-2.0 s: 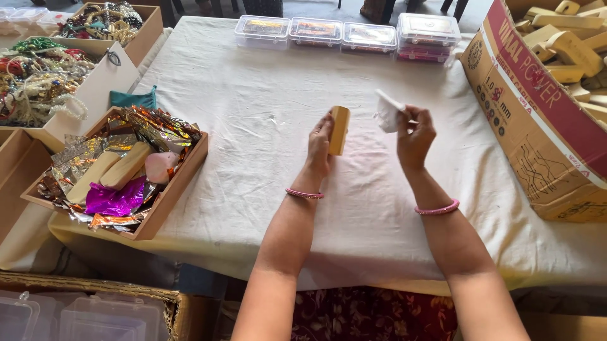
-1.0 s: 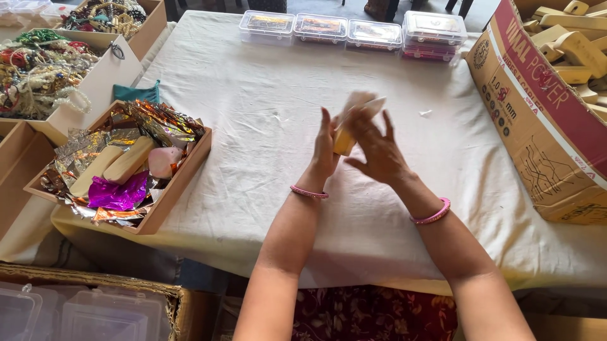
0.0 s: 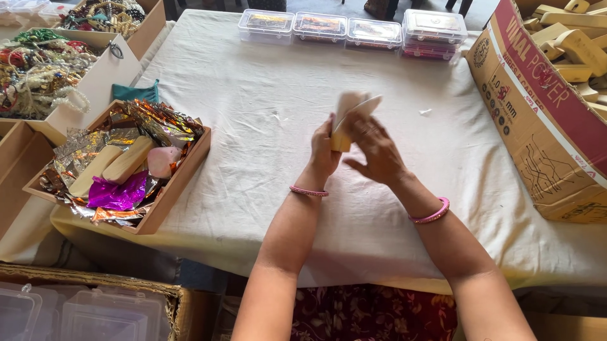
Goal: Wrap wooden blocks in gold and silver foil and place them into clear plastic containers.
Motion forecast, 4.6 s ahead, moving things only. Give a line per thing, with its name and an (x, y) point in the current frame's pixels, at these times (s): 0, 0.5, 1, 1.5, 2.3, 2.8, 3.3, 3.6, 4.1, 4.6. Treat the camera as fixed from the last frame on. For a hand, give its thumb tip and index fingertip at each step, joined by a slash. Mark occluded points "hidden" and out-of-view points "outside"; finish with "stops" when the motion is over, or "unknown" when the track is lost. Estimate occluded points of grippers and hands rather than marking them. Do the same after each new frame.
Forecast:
small rectangular wooden block: (340, 134) (339, 125) (340, 123) (339, 122) (363, 136) (355, 143) (349, 144) (357, 143) (359, 139) (361, 139)
white wiping cloth: (355, 109) (345, 123) (343, 123) (339, 123) (374, 112) (368, 128) (358, 130) (371, 126) (375, 122) (386, 122)
left hand: (327, 116)/(344, 114) (330, 119)/(348, 110) (329, 118)/(347, 110) (325, 118)/(339, 108) (365, 126)/(364, 113) (361, 153)/(340, 106) (356, 155)/(338, 100) (358, 157)/(335, 97) (357, 149)/(346, 98) (357, 149)/(344, 98)
right hand: (341, 159)/(347, 124) (337, 173)/(335, 148) (335, 172)/(335, 150) (333, 177)/(332, 151) (378, 124)/(378, 108) (360, 137)/(360, 131) (351, 144)/(348, 135) (370, 134)/(370, 129) (374, 131)/(375, 126) (381, 132)/(379, 127)

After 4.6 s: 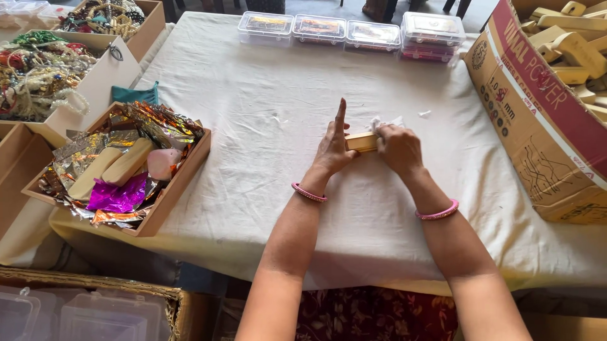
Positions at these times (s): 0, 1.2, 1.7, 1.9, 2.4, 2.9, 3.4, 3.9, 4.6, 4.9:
small rectangular wooden block: (361, 142) (367, 141) (371, 139) (363, 140) (369, 128) (365, 126) (367, 126) (354, 134) (340, 112) (358, 134)
white wiping cloth: (386, 125) (369, 127) (369, 123) (385, 121) (378, 115) (377, 114) (378, 113) (379, 99) (345, 128) (374, 103)
left hand: (357, 152)/(344, 102) (356, 147)/(350, 103) (356, 144)/(348, 102) (362, 151)/(348, 101) (369, 140)/(365, 115) (363, 137)/(364, 112) (366, 139)/(369, 114) (349, 120)/(361, 116) (326, 114)/(345, 109) (350, 119)/(364, 110)
right hand: (381, 136)/(379, 131) (355, 147)/(350, 141) (354, 145)/(348, 136) (385, 131)/(377, 124) (391, 122)/(385, 113) (386, 123)/(381, 113) (388, 123)/(383, 113) (359, 138)/(365, 111) (341, 151)/(335, 140) (363, 130)/(367, 108)

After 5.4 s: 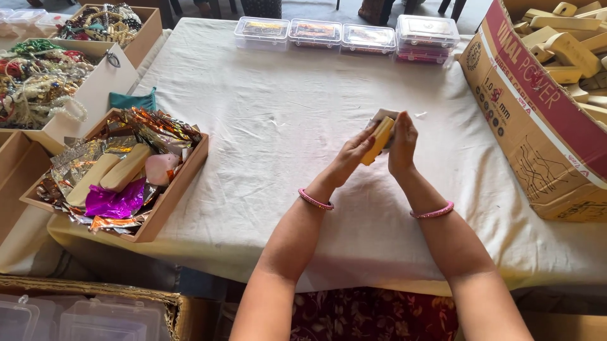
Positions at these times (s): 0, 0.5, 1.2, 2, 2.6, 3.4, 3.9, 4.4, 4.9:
small rectangular wooden block: (377, 140) (341, 116) (346, 124) (344, 143) (349, 147) (352, 146) (352, 146) (350, 137) (354, 141)
white wiping cloth: (386, 121) (344, 123) (372, 132) (360, 132) (370, 134) (367, 135) (370, 137) (363, 137) (361, 128)
left hand: (373, 135)/(376, 123) (329, 120)/(343, 109) (349, 127)/(334, 104) (350, 153)/(330, 120) (354, 151)/(338, 107) (346, 157)/(342, 106) (346, 155)/(342, 108) (361, 145)/(340, 109) (357, 133)/(359, 115)
right hand: (404, 115)/(389, 121) (338, 159)/(341, 123) (363, 134)/(363, 125) (353, 142)/(357, 122) (352, 144)/(357, 127) (365, 136)/(366, 125) (358, 140)/(364, 123) (365, 131)/(363, 135) (353, 140)/(362, 110)

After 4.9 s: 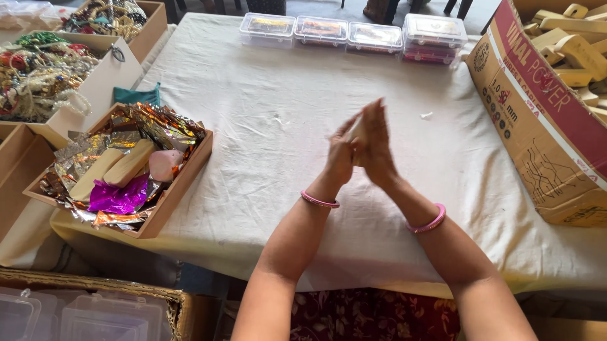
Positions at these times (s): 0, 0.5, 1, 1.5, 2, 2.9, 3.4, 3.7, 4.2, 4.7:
small rectangular wooden block: (359, 138) (367, 135) (381, 134) (354, 145) (348, 128) (347, 132) (339, 123) (361, 149) (346, 127) (354, 134)
white wiping cloth: (367, 125) (376, 110) (383, 115) (362, 128) (360, 132) (357, 121) (349, 133) (362, 115) (340, 133) (357, 122)
left hand: (362, 131)/(365, 112) (363, 128)/(366, 115) (385, 137)/(384, 126) (366, 154)/(345, 136) (347, 117)/(329, 109) (340, 122)/(345, 106) (328, 119)/(340, 109) (358, 127)/(368, 121) (338, 124)/(341, 113) (366, 135)/(360, 115)
right hand: (358, 137)/(369, 107) (373, 130)/(384, 106) (392, 119)/(380, 118) (355, 138)/(359, 123) (351, 138)/(354, 120) (351, 141)/(350, 134) (365, 136)/(358, 131) (359, 131)/(363, 113) (350, 146)/(339, 129) (363, 134)/(356, 122)

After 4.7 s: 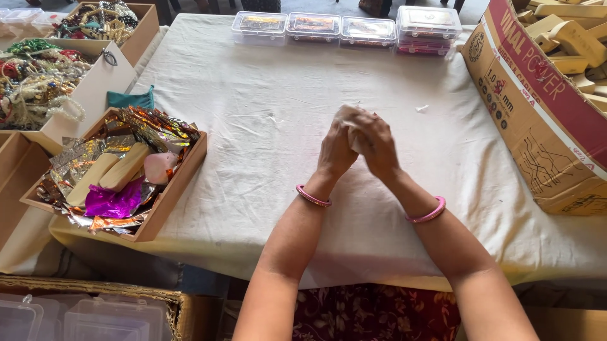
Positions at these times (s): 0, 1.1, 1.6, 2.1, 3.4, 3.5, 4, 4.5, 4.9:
small rectangular wooden block: (349, 131) (338, 150) (337, 154) (345, 144) stops
white wiping cloth: (351, 118) (358, 122) (394, 132) stops
purple foil piece: (114, 199) (114, 199) (114, 199) (84, 172) (88, 303) (91, 297) (103, 303) (117, 309) (129, 315)
left hand: (362, 131)/(355, 111) (347, 149)/(338, 117) (162, 126)/(154, 114) (69, 167)/(76, 173) (98, 308)/(94, 302) (100, 307)/(98, 302) (157, 310)/(151, 290) (141, 317)/(130, 318) (67, 155)/(65, 151)
right hand: (358, 130)/(351, 119) (345, 142)/(346, 136) (342, 149)/(346, 148) (337, 156)/(341, 150) (337, 156)/(340, 150) (337, 155)/(340, 149) (337, 154)/(338, 146) stops

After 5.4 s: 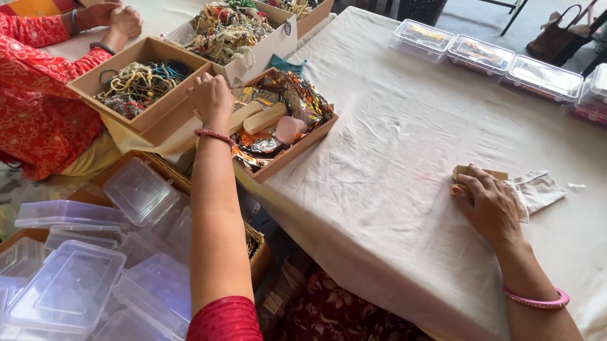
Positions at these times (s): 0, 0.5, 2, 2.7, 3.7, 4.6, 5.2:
small rectangular wooden block: (479, 175) (479, 175) (484, 177) (523, 171) (442, 193) (438, 198) (439, 193)
gold and silver foil sheet: (237, 97) (240, 82) (418, 128) (453, 144) (411, 174) (417, 192) (428, 179)
left hand: (227, 89)/(220, 86) (219, 42)/(216, 48) (449, 172)/(442, 167) (438, 141)/(456, 140) (388, 97)/(394, 98) (449, 158)/(439, 153) (453, 163)/(439, 151)
right hand: (455, 191)/(461, 176) (456, 191)/(462, 176) (480, 190)/(492, 173) (500, 177)/(538, 163) (437, 208)/(435, 182) (441, 217)/(438, 191) (437, 208)/(445, 183)

